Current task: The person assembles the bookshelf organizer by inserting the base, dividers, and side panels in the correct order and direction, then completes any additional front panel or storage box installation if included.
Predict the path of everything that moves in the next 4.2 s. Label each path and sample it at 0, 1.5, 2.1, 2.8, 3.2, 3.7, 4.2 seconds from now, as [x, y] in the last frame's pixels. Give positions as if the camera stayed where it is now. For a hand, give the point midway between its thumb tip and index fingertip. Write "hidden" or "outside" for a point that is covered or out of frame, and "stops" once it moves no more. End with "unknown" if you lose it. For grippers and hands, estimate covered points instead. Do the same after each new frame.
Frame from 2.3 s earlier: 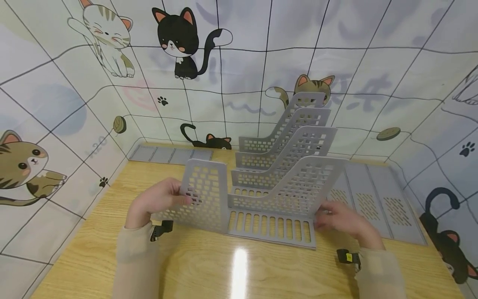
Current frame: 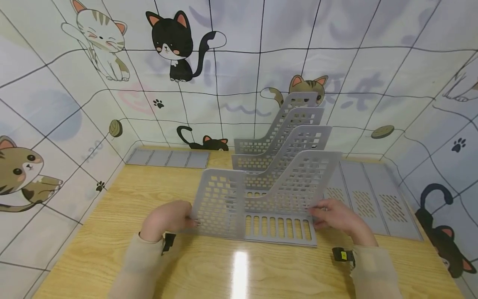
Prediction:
grey perforated side panel: [219, 208] [219, 205] [231, 205] [227, 207] [227, 208] [242, 212] [263, 213]
left hand: [192, 226] [177, 222] [188, 220] [180, 225] [187, 223] [201, 225] [216, 226]
right hand: [311, 212] [311, 209] [310, 209] [311, 209] [314, 218] [310, 222] [310, 225]

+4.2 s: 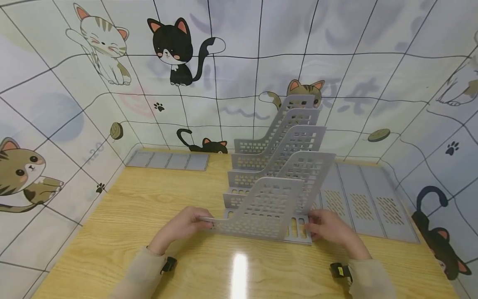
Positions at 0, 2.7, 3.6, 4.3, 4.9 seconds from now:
grey perforated side panel: [261, 214] [290, 221] [290, 220] [293, 221] [298, 230]
left hand: [215, 227] [238, 222] [236, 206] [234, 197] [228, 187]

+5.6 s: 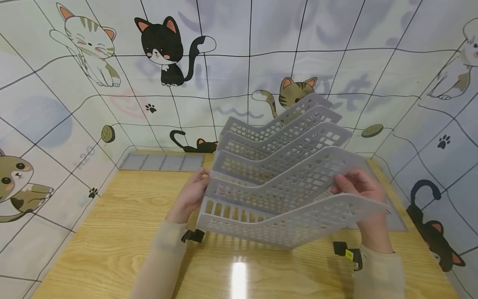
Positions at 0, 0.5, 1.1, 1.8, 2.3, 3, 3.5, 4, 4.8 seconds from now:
grey perforated side panel: [293, 228] [278, 225] [250, 227] [236, 231] [225, 233] [223, 228] [219, 227] [218, 227] [215, 229]
grey file organizer frame with dividers: [270, 168] [260, 166] [242, 168] [233, 171] [229, 174] [227, 172] [222, 170] stops
wide grey grooved base plate: [351, 195] [351, 195] [351, 195] [351, 195] [340, 190] [334, 194] [325, 202] [321, 205] [324, 200]
left hand: [215, 177] [204, 173] [188, 164] [192, 157] [193, 158] [193, 155] [192, 155] [191, 156] [188, 156]
right hand: [339, 177] [328, 180] [323, 184] [344, 197] [359, 203] [363, 210] [358, 213] [352, 195] [336, 182]

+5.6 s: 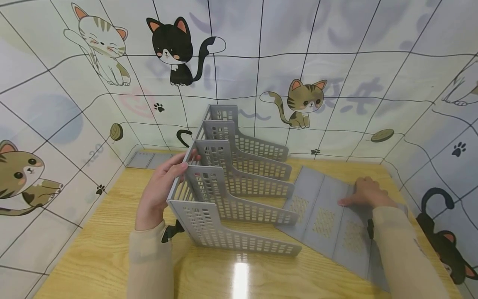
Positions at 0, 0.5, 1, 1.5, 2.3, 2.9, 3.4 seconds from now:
right hand: [353, 197] [342, 190] [334, 182] [317, 182] [320, 182] [361, 196] [363, 197]

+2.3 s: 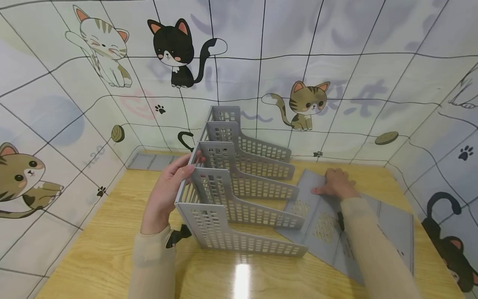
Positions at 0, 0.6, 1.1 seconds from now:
right hand: [323, 185] [364, 199] [367, 200]

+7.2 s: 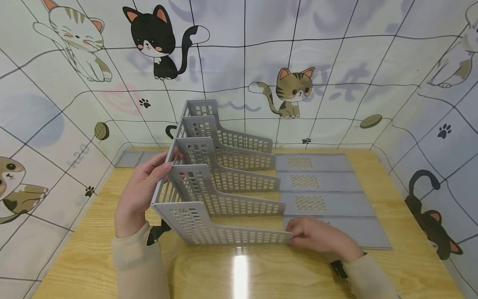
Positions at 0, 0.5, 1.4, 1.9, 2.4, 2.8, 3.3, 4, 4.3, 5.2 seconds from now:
right hand: [294, 247] [297, 247] [294, 217] [287, 212] [289, 214] [288, 214] [289, 195] [284, 185] [283, 185] [288, 182]

